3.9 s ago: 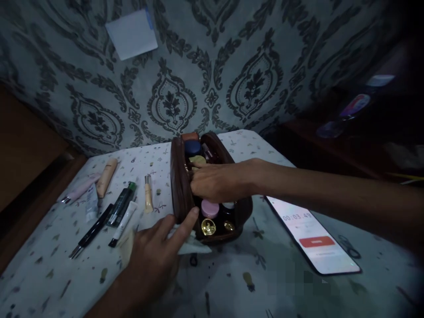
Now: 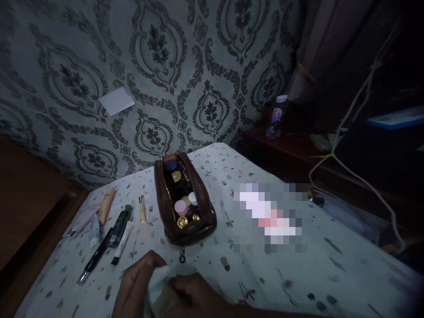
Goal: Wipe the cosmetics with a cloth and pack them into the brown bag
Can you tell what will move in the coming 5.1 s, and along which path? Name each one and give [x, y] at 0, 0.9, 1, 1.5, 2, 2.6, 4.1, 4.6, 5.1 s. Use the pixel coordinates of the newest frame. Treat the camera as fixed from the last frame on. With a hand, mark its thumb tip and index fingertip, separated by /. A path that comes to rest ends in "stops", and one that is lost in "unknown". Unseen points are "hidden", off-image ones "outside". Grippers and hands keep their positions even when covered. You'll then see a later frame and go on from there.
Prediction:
white cloth: [159, 283] [168, 279] [169, 284] [145, 282] [166, 287] [156, 301] [178, 228] stops
pale yellow tube with white cap: [167, 299] [174, 255] [173, 256] [160, 287] [171, 267] [167, 252] hidden hidden hidden
left hand: [152, 255]/[158, 270] [173, 298]/[166, 265] [173, 300]/[162, 267] [153, 293]/[153, 266] [177, 305]/[159, 271] [146, 297]/[149, 271] [161, 225]/[173, 216] [160, 224]/[172, 214] [158, 222]/[173, 213]
right hand: outside/[163, 311] [171, 273]/[169, 262] [171, 274]/[168, 261] outside/[161, 285] [166, 304]/[161, 264] [160, 309]/[166, 260] [173, 185]/[170, 187] [174, 193]/[175, 194] [179, 193]/[177, 197]

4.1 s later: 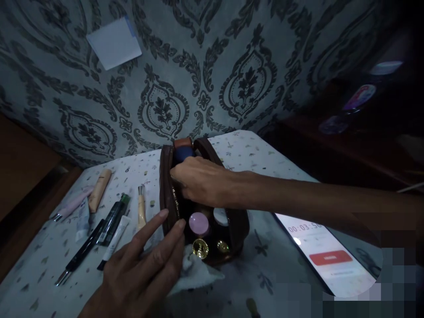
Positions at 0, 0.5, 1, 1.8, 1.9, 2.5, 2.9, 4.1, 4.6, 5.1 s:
left hand: [166, 259]/[186, 243] [164, 258]/[185, 240] [161, 258]/[187, 241] [160, 258]/[190, 240] [158, 256]/[188, 238] [158, 255]/[187, 239] [151, 259]/[186, 240] [155, 260]/[184, 239] [151, 258]/[185, 241] [147, 259]/[183, 239]
right hand: [187, 187]/[181, 189] [188, 198]/[187, 198] [195, 200]/[191, 205] [197, 189]/[188, 210] [198, 190]/[187, 208] [193, 193]/[191, 201] [191, 185]/[187, 194] [189, 198]/[191, 208] [196, 195]/[192, 202] [189, 146]/[180, 149]

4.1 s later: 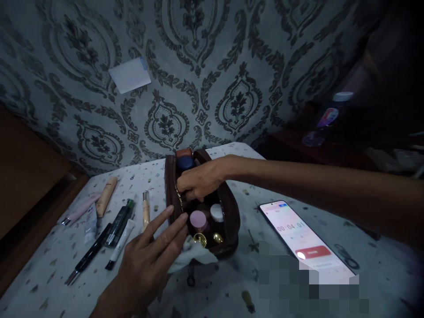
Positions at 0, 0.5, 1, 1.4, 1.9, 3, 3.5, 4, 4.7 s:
white cloth: [194, 254] [194, 257] [192, 256] [193, 256] [193, 257] [192, 256] hidden hidden outside
dark green bottle: [119, 224] [119, 224] [119, 224] [119, 224] [119, 224] [119, 224] [119, 224] [118, 222] [112, 301]
left hand: [165, 246]/[188, 230] [162, 245]/[188, 231] [158, 246]/[187, 230] [161, 244]/[188, 230] [163, 245]/[187, 230] [162, 247]/[189, 229] [113, 266]/[127, 235] [116, 235]/[110, 231] outside/[90, 308]
right hand: [191, 199]/[192, 207] [196, 197]/[193, 203] [191, 156]/[183, 158] [186, 169]/[180, 164] [191, 168]/[184, 166] [186, 168]/[179, 170] [180, 178]/[173, 178] outside/[105, 312] [110, 277]/[108, 279]

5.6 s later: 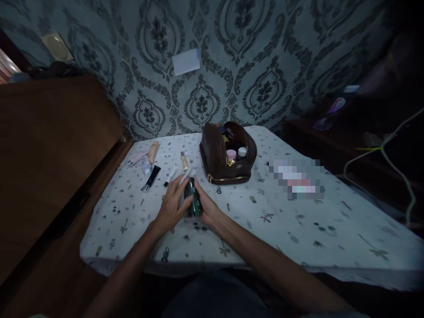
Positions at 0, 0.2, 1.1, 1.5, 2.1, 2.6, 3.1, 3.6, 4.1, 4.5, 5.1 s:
white cloth: [185, 179] [188, 184] [166, 217] [159, 208] [189, 182] [161, 167] [173, 196] [156, 212] [180, 204] [160, 203] [154, 205]
dark green bottle: [193, 197] [194, 195] [178, 196] [169, 187] [172, 179] [173, 186] [171, 182] [169, 200] [168, 203] [171, 206] [170, 211]
left hand: [190, 197]/[191, 179] [198, 208]/[196, 184] [172, 205]/[171, 192] [153, 184]/[152, 176] [184, 200]/[194, 187] [170, 179]/[166, 165] [172, 181]/[170, 178] [153, 216]/[153, 202] [170, 209]/[177, 199] [153, 202]/[160, 198] [148, 202]/[150, 210]
right hand: [191, 178]/[183, 186] [194, 176]/[188, 182] [196, 176]/[191, 179] [190, 189]/[191, 191] [186, 192]/[189, 190] [181, 191]/[187, 195] [179, 193]/[185, 195] [180, 205]/[181, 202] [184, 212]/[185, 207] [183, 214]/[182, 208] [182, 214]/[181, 211]

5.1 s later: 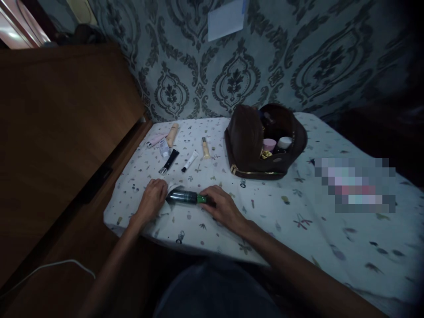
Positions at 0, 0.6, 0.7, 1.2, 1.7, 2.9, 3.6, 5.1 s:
white cloth: [172, 188] [178, 193] [171, 194] [196, 204] [172, 191] [226, 174] [266, 156] [267, 153]
dark green bottle: [188, 197] [190, 203] [186, 203] [201, 207] [185, 202] [270, 185] [304, 89] [268, 115]
left hand: [166, 185]/[167, 193] [173, 191]/[173, 199] [165, 191]/[165, 200] [191, 201]/[190, 204] [163, 190]/[166, 195] [216, 176]/[222, 165] [242, 154]/[269, 141] [244, 152]/[271, 135]
right hand: [200, 202]/[200, 199] [199, 209]/[197, 203] [197, 210]/[195, 202] [198, 213]/[196, 202] [199, 207]/[196, 200] [282, 175]/[274, 169] [318, 66]/[311, 64] [269, 113]/[268, 111]

